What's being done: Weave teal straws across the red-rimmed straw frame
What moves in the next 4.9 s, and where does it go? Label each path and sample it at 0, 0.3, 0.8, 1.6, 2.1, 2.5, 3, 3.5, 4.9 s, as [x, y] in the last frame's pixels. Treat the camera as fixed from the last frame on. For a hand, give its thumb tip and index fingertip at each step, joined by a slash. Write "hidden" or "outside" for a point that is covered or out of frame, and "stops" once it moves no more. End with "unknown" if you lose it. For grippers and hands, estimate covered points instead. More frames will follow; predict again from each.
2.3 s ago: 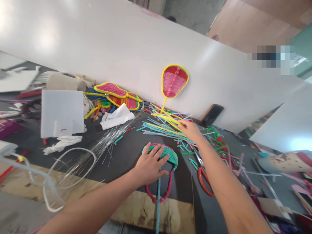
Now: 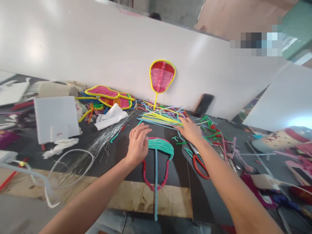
red-rimmed fan frame with teal weave: [156, 163] [156, 163] [157, 167] [158, 176] [158, 174] [159, 175] [158, 175] [158, 169] [158, 170]
long teal fuzzy straw: [184, 130] [174, 140] [177, 144] [166, 147] [167, 145] [168, 147] [173, 141] [184, 137] [154, 129]
left hand: [146, 137]/[152, 131] [148, 139]/[151, 132] [157, 143]/[157, 143] [163, 153]/[156, 157] [162, 152]/[156, 156] [161, 157]/[158, 156] [160, 158]/[161, 151] [157, 150]/[157, 144] [138, 131]/[141, 133]
right hand: [178, 126]/[178, 119] [172, 143]/[170, 140] [177, 150]/[171, 145] [166, 153]/[163, 156] [167, 157]/[164, 155] [168, 157]/[164, 154] [176, 144]/[170, 145] [185, 139]/[181, 139] [199, 137]/[196, 136]

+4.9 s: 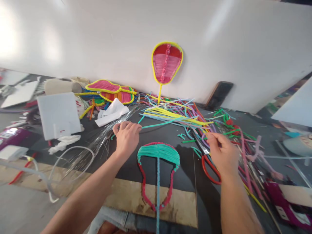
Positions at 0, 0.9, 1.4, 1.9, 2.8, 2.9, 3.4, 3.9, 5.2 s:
red-rimmed fan frame with teal weave: [158, 172] [184, 150] [186, 141] [184, 142] [163, 161] stops
long teal fuzzy straw: [155, 125] [102, 66] [120, 86] [133, 91] [136, 89] [136, 85] [151, 90] [172, 144] [182, 143]
left hand: [138, 128]/[141, 130] [126, 119]/[129, 122] [132, 121]/[133, 124] [135, 122]/[136, 126] [135, 123]/[136, 126] [135, 123]/[137, 126] [142, 127]/[143, 131] [160, 149]/[163, 146] [163, 164]/[164, 145]
right hand: [209, 136]/[205, 135] [180, 149]/[182, 160] [187, 143]/[184, 150] [185, 142]/[185, 151] [170, 151]/[172, 157] [174, 147]/[172, 145] [169, 152]/[167, 140] [178, 149]/[169, 142] [182, 144]/[181, 137]

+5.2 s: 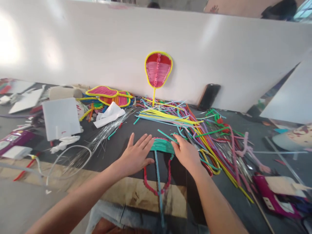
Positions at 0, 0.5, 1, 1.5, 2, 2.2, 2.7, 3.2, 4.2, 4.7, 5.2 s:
red-rimmed fan frame with teal weave: [157, 164] [158, 164] [153, 155] [150, 149] [156, 156] [157, 156] [150, 166] [148, 167] [156, 170] [154, 172] [154, 170]
long teal fuzzy straw: [175, 141] [178, 141] [187, 133] [184, 132] [183, 137] [185, 137] [170, 139] [168, 143] [172, 142] [168, 145] [171, 144]
left hand: [155, 160]/[157, 143] [168, 195]/[162, 185] [152, 158]/[149, 166] [150, 155]/[146, 162] [155, 166]/[149, 170] [155, 166]/[150, 172] [158, 153]/[160, 157] [157, 151]/[157, 156] [154, 145]/[154, 146] [156, 148]/[153, 150] [155, 147]/[152, 149]
right hand: [174, 142]/[173, 135] [175, 141]/[173, 138] [185, 134]/[182, 131] [184, 136]/[181, 133] [179, 140]/[175, 145] [175, 142]/[174, 146] [169, 145]/[168, 151] [165, 150]/[164, 153] [168, 148]/[165, 152] [164, 151]/[166, 155] [166, 149]/[168, 153]

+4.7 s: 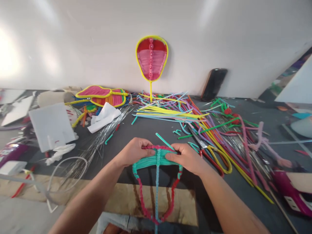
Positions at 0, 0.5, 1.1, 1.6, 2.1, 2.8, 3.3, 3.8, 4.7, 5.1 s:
red-rimmed fan frame with teal weave: [157, 177] [156, 175] [158, 179] [155, 182] [154, 182] [152, 182] [151, 184] [152, 184] [150, 181] [148, 181]
long teal fuzzy straw: [170, 147] [173, 145] [168, 146] [164, 149] [163, 151] [163, 151] [164, 152] [165, 152] [166, 154] [166, 155]
left hand: [157, 151]/[154, 153] [155, 150]/[153, 152] [158, 152]/[154, 156] [159, 160]/[157, 149] [157, 160]/[156, 145] [154, 158]/[155, 144] [154, 160]/[155, 145] [155, 159]/[156, 146] [153, 156]/[155, 152] [153, 156]/[156, 152]
right hand: [166, 155]/[169, 158] [168, 151]/[171, 155] [165, 151]/[170, 157] [162, 158]/[168, 162] [160, 159]/[166, 163] [161, 158]/[168, 164] [160, 158]/[168, 164] [162, 155]/[170, 162] [166, 160]/[172, 165] [167, 163]/[170, 166]

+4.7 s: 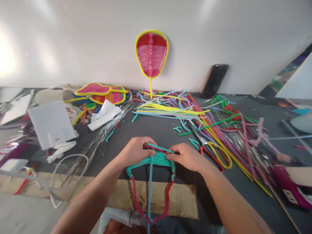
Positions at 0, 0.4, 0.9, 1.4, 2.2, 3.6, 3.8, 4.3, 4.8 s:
red-rimmed fan frame with teal weave: [151, 177] [149, 177] [156, 177] [160, 168] [155, 166] [152, 166] [150, 166] [152, 159] [148, 158]
long teal fuzzy straw: [167, 150] [166, 152] [173, 142] [178, 136] [177, 138] [173, 142] [170, 145] [180, 137] [178, 139]
left hand: [154, 152]/[156, 149] [154, 153]/[156, 149] [154, 155]/[156, 144] [153, 142]/[150, 131] [160, 150]/[165, 135] [159, 145]/[157, 141] [159, 145]/[157, 141] [148, 143]/[151, 139] [152, 160]/[150, 161]
right hand: [167, 156]/[173, 161] [167, 159]/[171, 162] [170, 147]/[172, 154] [174, 140]/[169, 140] [173, 141]/[168, 141] [171, 145]/[174, 151] [169, 148]/[172, 152] [175, 142]/[174, 143] [170, 144]/[170, 145]

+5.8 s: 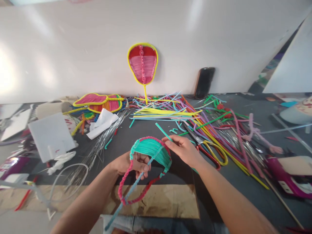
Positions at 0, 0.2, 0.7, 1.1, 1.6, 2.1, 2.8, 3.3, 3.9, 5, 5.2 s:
red-rimmed fan frame with teal weave: [145, 168] [146, 168] [146, 163] [140, 160] [155, 166] [155, 167] [160, 168] [155, 168] [154, 167] [153, 164] [155, 162]
long teal fuzzy straw: [170, 139] [171, 141] [172, 145] [178, 146] [192, 141] [182, 145] [210, 150] [186, 165] [159, 162] [158, 150] [156, 150]
left hand: [150, 170]/[149, 170] [150, 170]/[149, 171] [149, 166]/[148, 166] [145, 161]/[143, 161] [145, 153]/[147, 153] [151, 161]/[154, 145] [148, 158]/[147, 159] [148, 157]/[149, 159] [126, 142]/[131, 143] [139, 144]/[144, 143] [141, 148]/[146, 145]
right hand: [165, 143]/[162, 142] [164, 144]/[162, 145] [165, 147]/[163, 148] [168, 139]/[166, 137] [187, 126]/[182, 127] [171, 151]/[171, 139] [184, 154]/[182, 157] [164, 160]/[165, 164] [164, 163]/[163, 162] [174, 145]/[173, 144] [169, 144]/[168, 141]

